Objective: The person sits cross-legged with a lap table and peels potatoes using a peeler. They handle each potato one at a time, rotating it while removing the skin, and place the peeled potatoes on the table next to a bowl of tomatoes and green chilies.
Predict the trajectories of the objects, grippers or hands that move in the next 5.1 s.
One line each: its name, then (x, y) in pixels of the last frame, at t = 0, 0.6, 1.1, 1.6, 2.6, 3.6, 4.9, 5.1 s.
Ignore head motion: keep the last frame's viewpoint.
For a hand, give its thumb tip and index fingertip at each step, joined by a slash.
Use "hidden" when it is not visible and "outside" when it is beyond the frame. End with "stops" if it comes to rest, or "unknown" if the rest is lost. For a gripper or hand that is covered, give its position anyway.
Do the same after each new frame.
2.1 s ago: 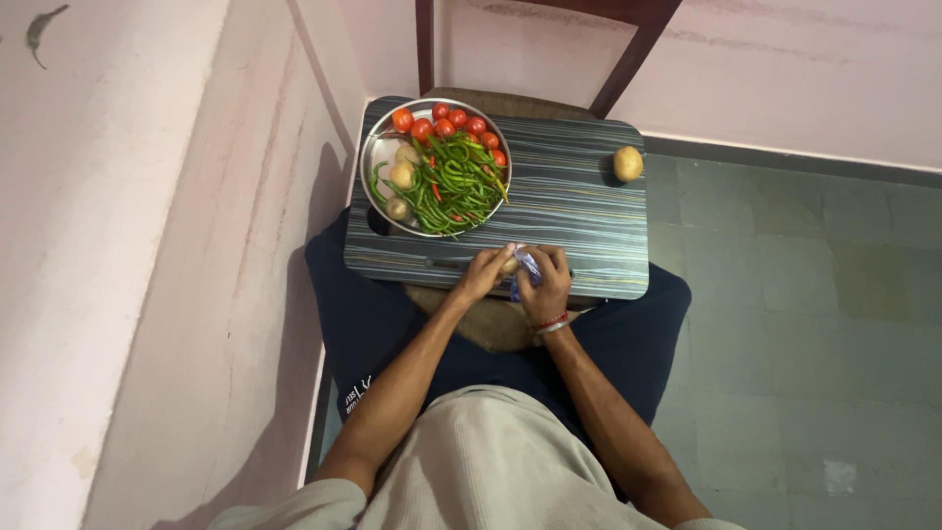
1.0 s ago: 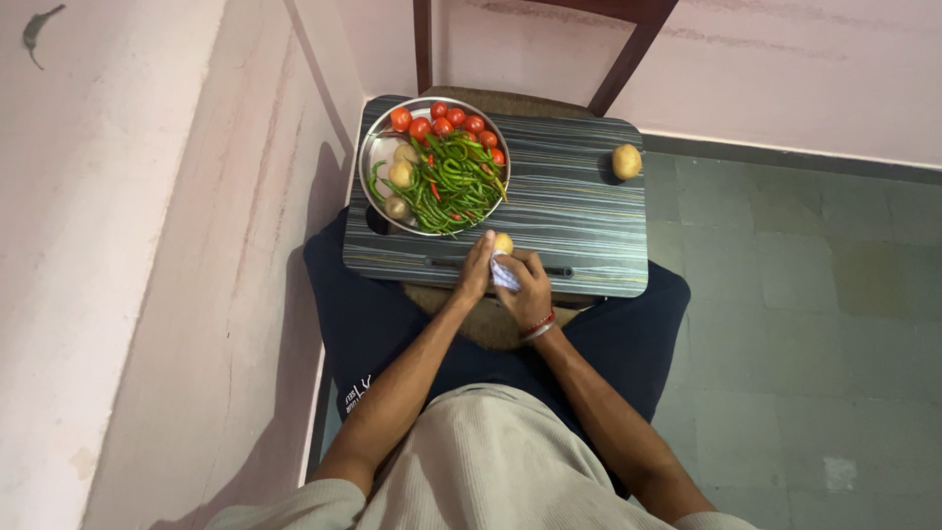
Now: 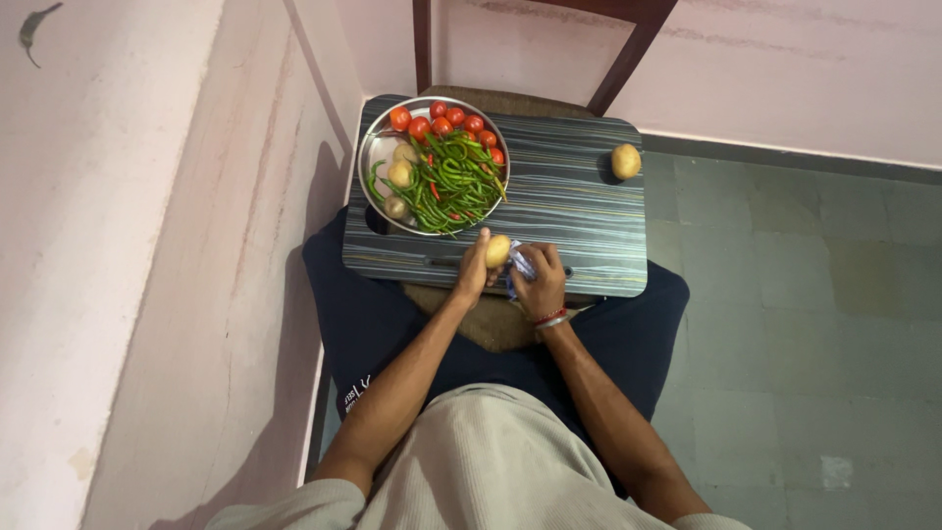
blue and white checked cloth: (521, 265) (516, 271) (504, 279) (516, 275) (512, 274) (504, 281) (509, 273) (499, 281)
right hand: (513, 268)/(517, 249) (509, 271)/(513, 255) (498, 280)/(504, 263) (514, 272)/(519, 257) (507, 276)/(510, 257) (499, 285)/(501, 265) (504, 280)/(506, 258) (493, 287)/(494, 266)

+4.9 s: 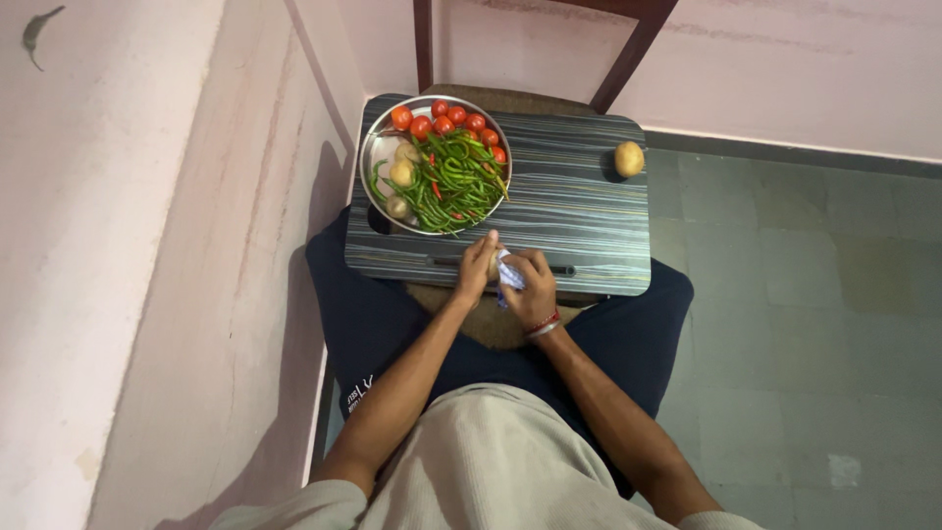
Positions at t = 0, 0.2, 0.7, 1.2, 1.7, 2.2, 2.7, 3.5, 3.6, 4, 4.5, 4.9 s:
yellow potato: (495, 264) (498, 255) (493, 261) (497, 253) (496, 260) (505, 255) (615, 196) (629, 183) stops
yellow potato: (629, 159) (629, 159) (629, 159) (629, 159) (629, 159) (629, 159) (629, 159) (629, 159) (629, 159) (632, 147) (628, 122) (628, 132)
blue and white checked cloth: (509, 274) (499, 282) (511, 274) (504, 278) (533, 273) (521, 268) (630, 205) (641, 193) (641, 191) (643, 152) (636, 128) (657, 157)
left hand: (492, 234)/(503, 252) (485, 230)/(503, 247) (486, 231)/(503, 245) (490, 234)/(499, 245) (491, 234)/(502, 244) (495, 238)/(507, 234) (486, 233)/(500, 225) stops
right hand: (504, 281)/(506, 258) (493, 288)/(494, 267) (506, 275)/(508, 255) (498, 280)/(500, 258) (533, 258)/(530, 232) (496, 275)/(517, 235) (607, 218)/(622, 179) (613, 204)/(642, 173) (615, 196)/(644, 174) (621, 159)/(647, 148) (611, 127)/(638, 133) (624, 154)/(661, 147)

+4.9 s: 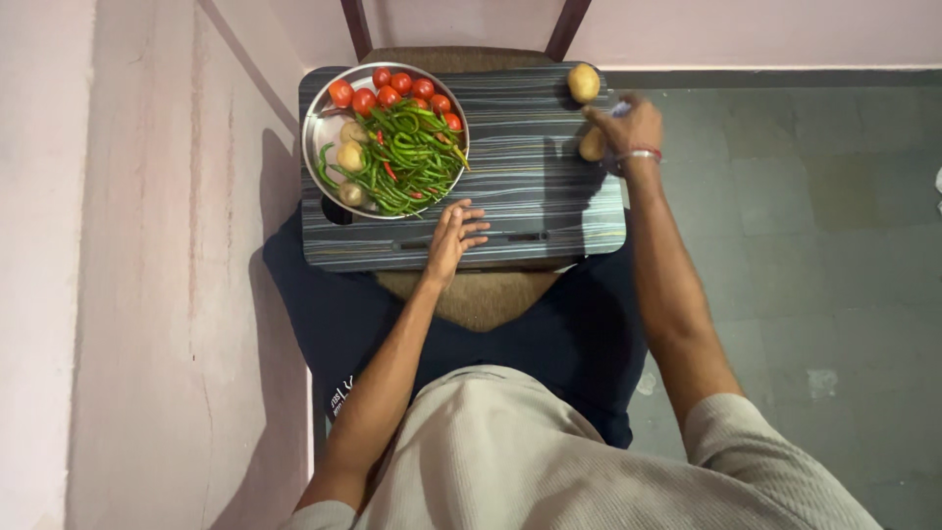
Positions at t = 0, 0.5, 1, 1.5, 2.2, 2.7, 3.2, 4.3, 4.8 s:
yellow potato: (592, 144) (588, 127) (590, 116) (590, 143) stops
yellow potato: (350, 155) (350, 155) (350, 155) (350, 155) (354, 161) (354, 164) (309, 133) (487, 251) (487, 255)
blue and white checked cloth: (620, 112) (598, 136) (598, 128) (614, 212) (561, 252) (553, 252) (551, 250) (488, 262) (496, 256)
left hand: (455, 210)/(469, 201) (455, 211)/(468, 201) (463, 216)/(473, 206) (380, 183)/(376, 173) (366, 169)/(340, 166) (364, 170)/(346, 151) (318, 136)/(297, 129) (477, 230)/(493, 219) (472, 230)/(496, 227)
right hand: (585, 113)/(624, 100) (576, 138)/(598, 125) (575, 131)/(612, 104) (597, 195)/(623, 181) (540, 236)/(558, 221) (534, 240)/(553, 225) (534, 237)/(554, 223) (495, 272)/(489, 253) (501, 270)/(491, 248)

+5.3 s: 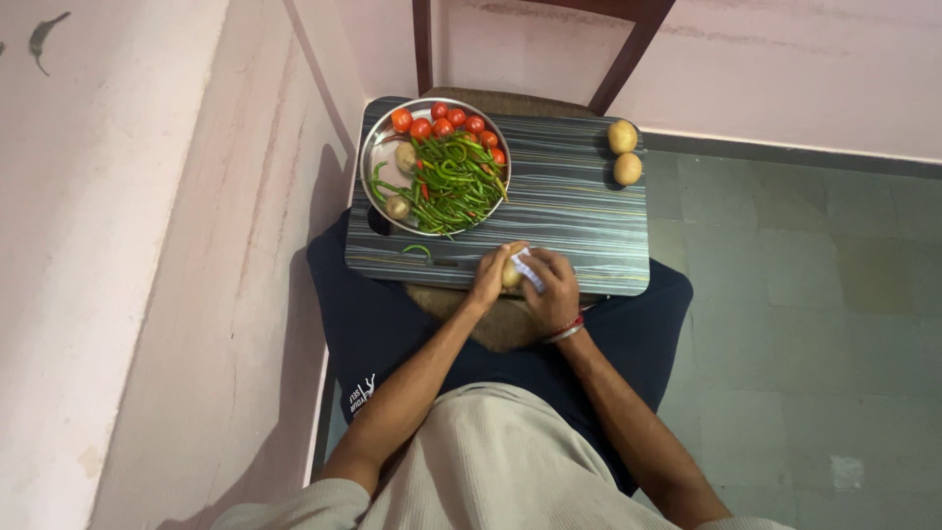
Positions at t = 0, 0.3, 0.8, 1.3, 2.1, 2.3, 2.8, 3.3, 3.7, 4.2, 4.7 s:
yellow potato: (512, 269) (517, 270) (515, 260) (511, 275) (505, 266) (502, 260) (501, 260) (496, 253) (496, 255) (498, 259) (502, 262)
blue and white checked cloth: (527, 268) (537, 263) (519, 276) (527, 269) (526, 266) (509, 280) (526, 266) (509, 281) (514, 277) (516, 276) (520, 272)
left hand: (504, 245)/(524, 245) (513, 248)/(528, 246) (503, 243)/(526, 250) (505, 248)/(524, 255) (491, 243)/(514, 257) (482, 240)/(513, 251) (488, 240)/(511, 257) (478, 242)/(499, 250) (481, 241)/(503, 251) (482, 240)/(505, 249) (490, 243)/(511, 258)
right hand: (526, 278)/(523, 256) (533, 271)/(532, 249) (520, 284)/(517, 263) (527, 278)/(523, 257) (524, 275)/(522, 252) (511, 289)/(505, 266) (525, 276)/(522, 253) (510, 289)/(505, 265) (513, 286)/(509, 263) stops

